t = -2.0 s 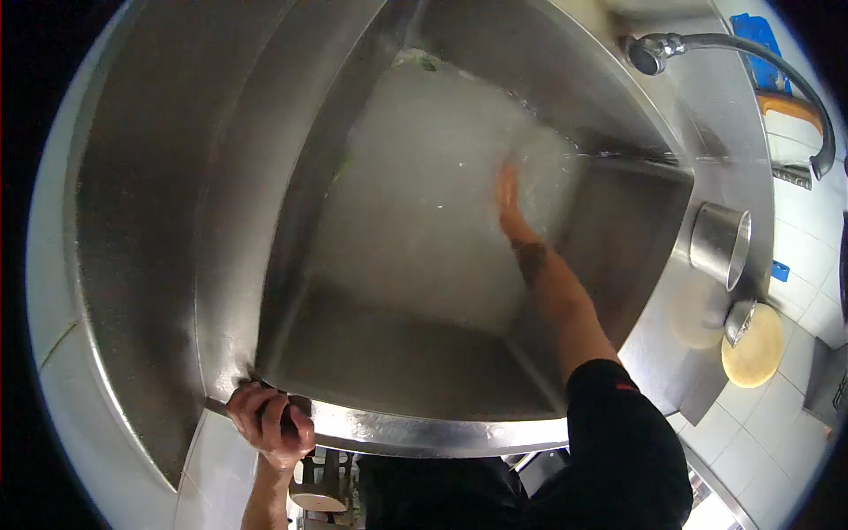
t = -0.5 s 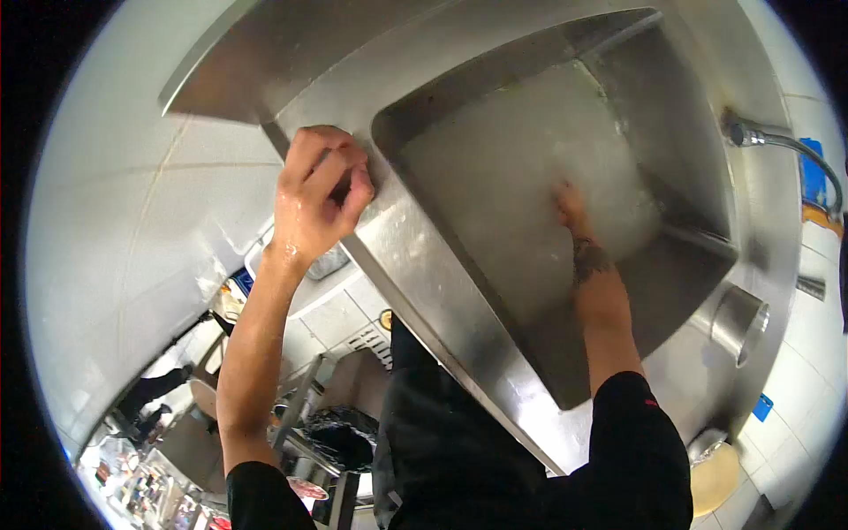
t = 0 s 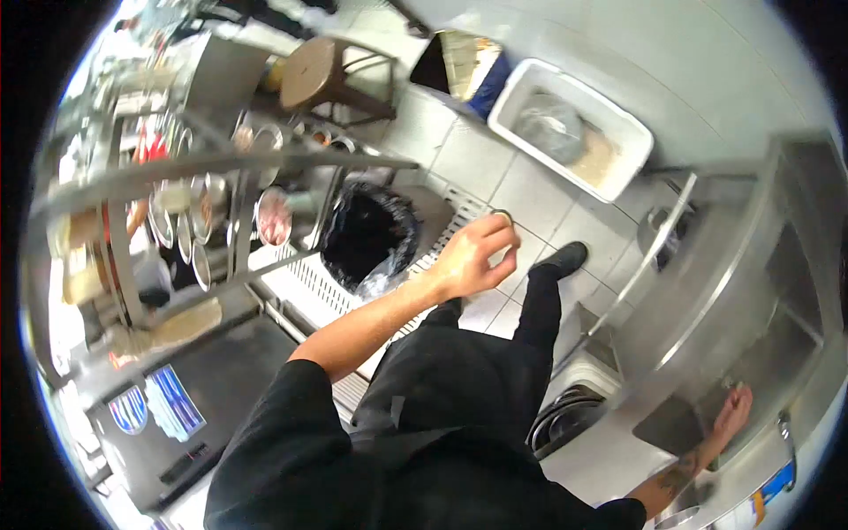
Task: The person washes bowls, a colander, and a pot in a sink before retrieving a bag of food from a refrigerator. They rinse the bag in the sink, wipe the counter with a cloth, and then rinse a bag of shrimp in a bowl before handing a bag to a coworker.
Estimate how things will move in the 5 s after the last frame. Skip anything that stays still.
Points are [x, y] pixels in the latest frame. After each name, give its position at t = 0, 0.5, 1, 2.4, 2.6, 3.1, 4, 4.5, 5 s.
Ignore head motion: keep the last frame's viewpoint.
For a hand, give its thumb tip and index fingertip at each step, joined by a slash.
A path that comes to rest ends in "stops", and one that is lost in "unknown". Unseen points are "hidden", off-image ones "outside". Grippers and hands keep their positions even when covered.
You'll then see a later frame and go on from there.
knotted gray plastic bag of food: [549, 127] [549, 127] [549, 127] [549, 127] [549, 127] [553, 124] [589, 102] [802, 343] [740, 324]
left hand: [508, 254]/[512, 245] [312, 329]/[313, 324] [357, 310]/[360, 305] [392, 187]/[395, 188] [371, 200]/[373, 202] [368, 283]/[371, 283] [346, 266]/[349, 269] [378, 231]/[379, 236] [392, 243]/[392, 247]
right hand: [743, 390]/[745, 383] [377, 255]/[381, 243] [770, 331]/[770, 325] [633, 127]/[631, 130] [553, 119]/[554, 122] [529, 121]/[538, 119] [630, 115]/[629, 111] unknown

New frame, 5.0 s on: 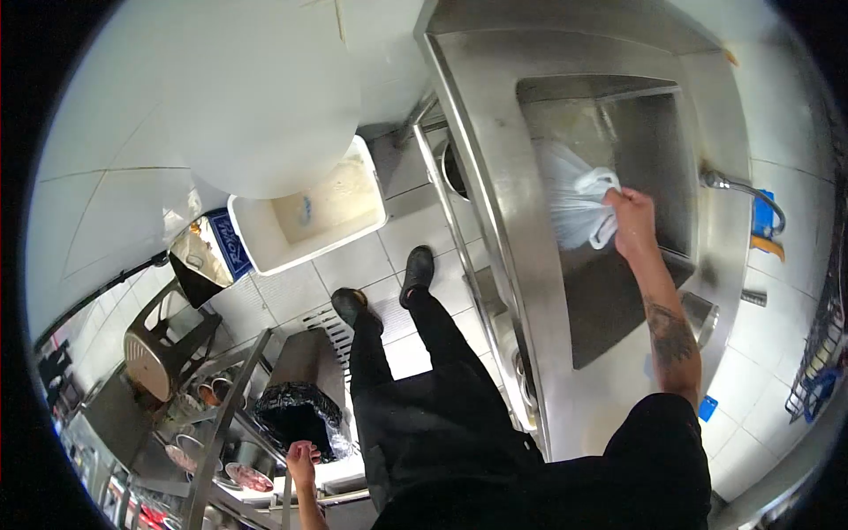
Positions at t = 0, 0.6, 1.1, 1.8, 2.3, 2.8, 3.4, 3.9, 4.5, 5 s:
empty clear plastic bag with blue tape: [310, 208] [310, 208] [310, 208] [313, 199] [309, 207] [304, 208] [308, 214] [344, 191] [290, 419] hidden
left hand: [305, 441]/[309, 441] [312, 438]/[315, 436] [348, 467]/[353, 469] [349, 456]/[353, 457] [324, 439]/[328, 440] [293, 215]/[292, 201] [313, 224]/[309, 221] [299, 325]/[288, 315] [336, 487]/[331, 484] [343, 451]/[325, 449]
right hand: [606, 191]/[603, 195] [464, 108]/[466, 106] [339, 195]/[341, 180] [313, 220]/[307, 216] [315, 197]/[318, 192] [301, 211]/[298, 204] [329, 219]/[318, 198] [344, 194]/[348, 187] [284, 418]/[278, 407] [282, 391]/[278, 383]

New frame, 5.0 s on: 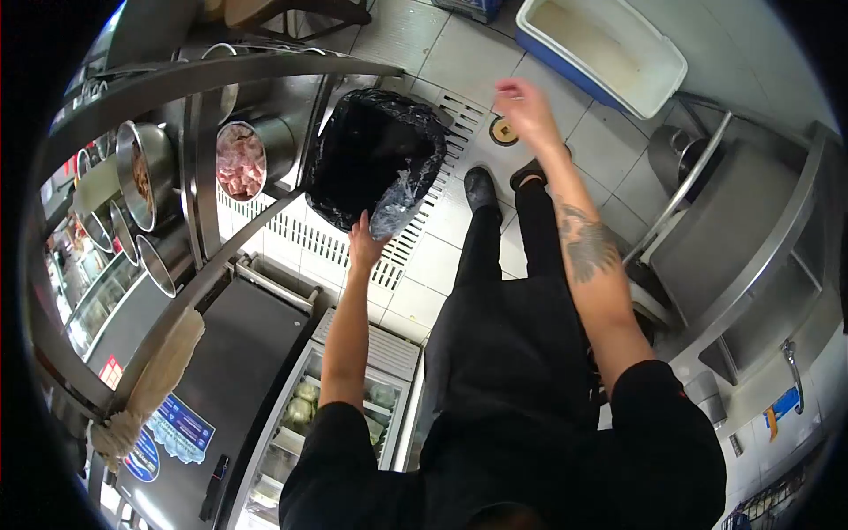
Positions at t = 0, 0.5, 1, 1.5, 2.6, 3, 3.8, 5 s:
knotted gray plastic bag of food: hidden [813, 327] [775, 248] [780, 304] hidden hidden hidden hidden
crumpled clear plastic wrapper: [394, 208] [329, 175] hidden hidden hidden hidden hidden hidden
dark freezer door: [212, 391] [212, 391] [212, 391] [212, 391] [212, 391] [191, 451] [204, 417] [122, 327]
left hand: [384, 232]/[367, 211] [309, 175]/[295, 153] [731, 195]/[732, 182] [807, 287]/[807, 282] [335, 502]/[337, 503] [265, 490]/[265, 491] [236, 481]/[238, 481] [260, 421]/[260, 418]
right hand: [493, 94]/[494, 85] [781, 317]/[785, 310] [770, 256]/[775, 256] [759, 307]/[761, 302] [253, 501]/[251, 495] [213, 497]/[199, 491] [212, 492]/[211, 488] [89, 366]/[85, 364]

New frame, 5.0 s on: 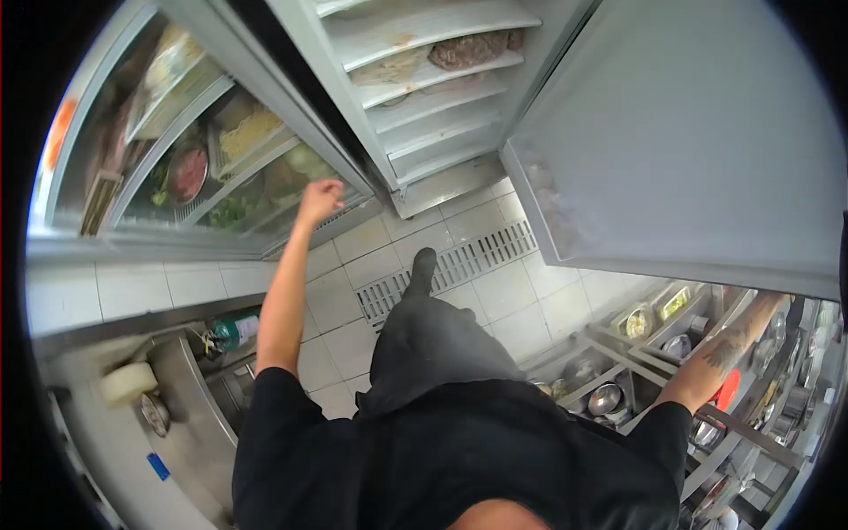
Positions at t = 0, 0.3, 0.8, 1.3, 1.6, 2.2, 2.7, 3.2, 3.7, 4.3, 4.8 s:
dark freezer door: [689, 159] [553, 142] stops
white freezer drawer: [448, 162] [448, 162] [442, 144] [448, 149] [454, 163] [475, 151] stops
clear bag of pale frozen food: hidden hidden hidden hidden [461, 142] [461, 146] [461, 145] [463, 139] [457, 146] [456, 157] [462, 164]
left hand: [340, 184]/[344, 182] [421, 182]/[410, 179] [425, 143]/[425, 155] [413, 162]/[427, 160] [418, 180]/[435, 171] [431, 201]/[438, 204] [419, 226]/[424, 227] [425, 231]/[428, 233] [429, 156]/[429, 158] [474, 138]/[467, 126] [478, 131]/[476, 129]
right hand: [783, 234]/[790, 229] [663, 304]/[660, 303] [514, 211]/[518, 205] [547, 192]/[531, 191] [512, 192]/[506, 197] [475, 132]/[477, 130] [472, 127]/[474, 131] [476, 127]/[477, 133] [440, 160]/[443, 160] [455, 176]/[457, 170] [541, 187]/[527, 189]

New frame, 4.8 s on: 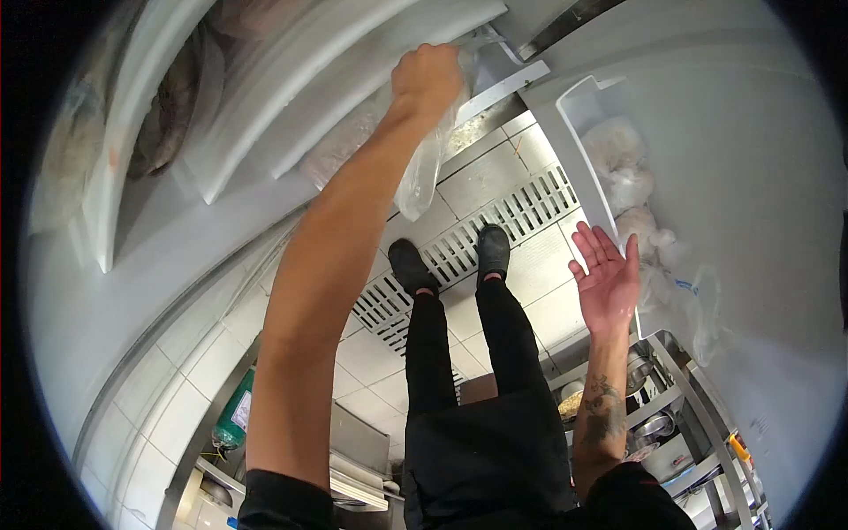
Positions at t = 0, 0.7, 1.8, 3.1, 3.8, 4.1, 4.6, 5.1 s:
dark freezer door: [729, 199] [729, 199] [729, 199] hidden hidden hidden hidden outside
clear bag of pale frozen food: [431, 139] [346, 160] [312, 301] [408, 505] [389, 489] [361, 512] [439, 512] outside
left hand: [449, 63]/[445, 57] [285, 150]/[288, 157] [180, 327]/[195, 300] [383, 514]/[389, 507] [356, 499]/[360, 490] [341, 529]/[342, 519] [407, 522]/[412, 516] outside
right hand: [635, 237]/[597, 226] [499, 204]/[481, 207] [397, 277]/[411, 238] unknown

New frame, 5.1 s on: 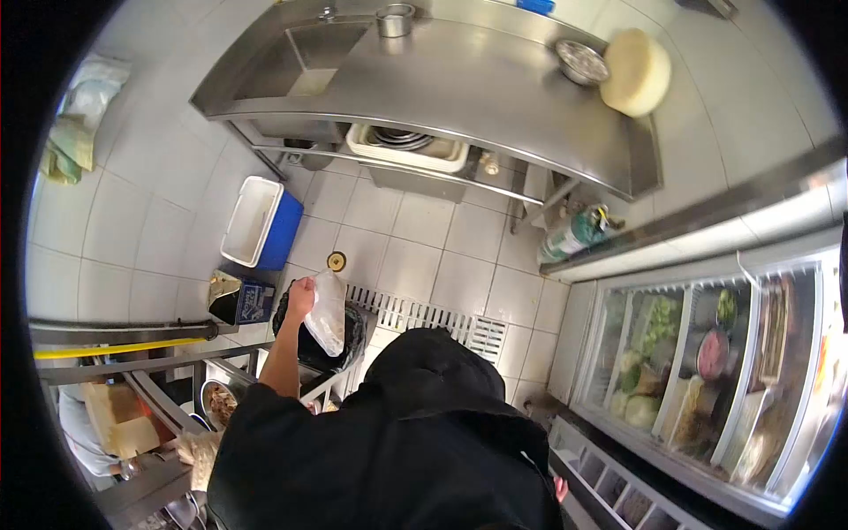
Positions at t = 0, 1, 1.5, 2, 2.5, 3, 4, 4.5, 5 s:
dark freezer door: outside [584, 454] stops
clear bag of pale frozen food: [326, 311] [207, 196] [235, 57] [324, 23] [379, 36] stops
pale green cloth: hidden hidden hidden outside outside outside [601, 154] [415, 79] [480, 81]
left hand: [311, 276]/[312, 283] [178, 161]/[181, 171] [234, 48]/[231, 53] outside outside outside [286, 130]/[284, 135] [324, 114]/[322, 121] [278, 183]/[278, 183]
right hand: [562, 477]/[558, 473] [343, 65]/[355, 59] [290, 44]/[289, 38] [336, 19]/[338, 19] [393, 20]/[395, 26] [320, 5]/[320, 10] [587, 142]/[604, 148] [430, 85]/[434, 82] [477, 82]/[488, 76]

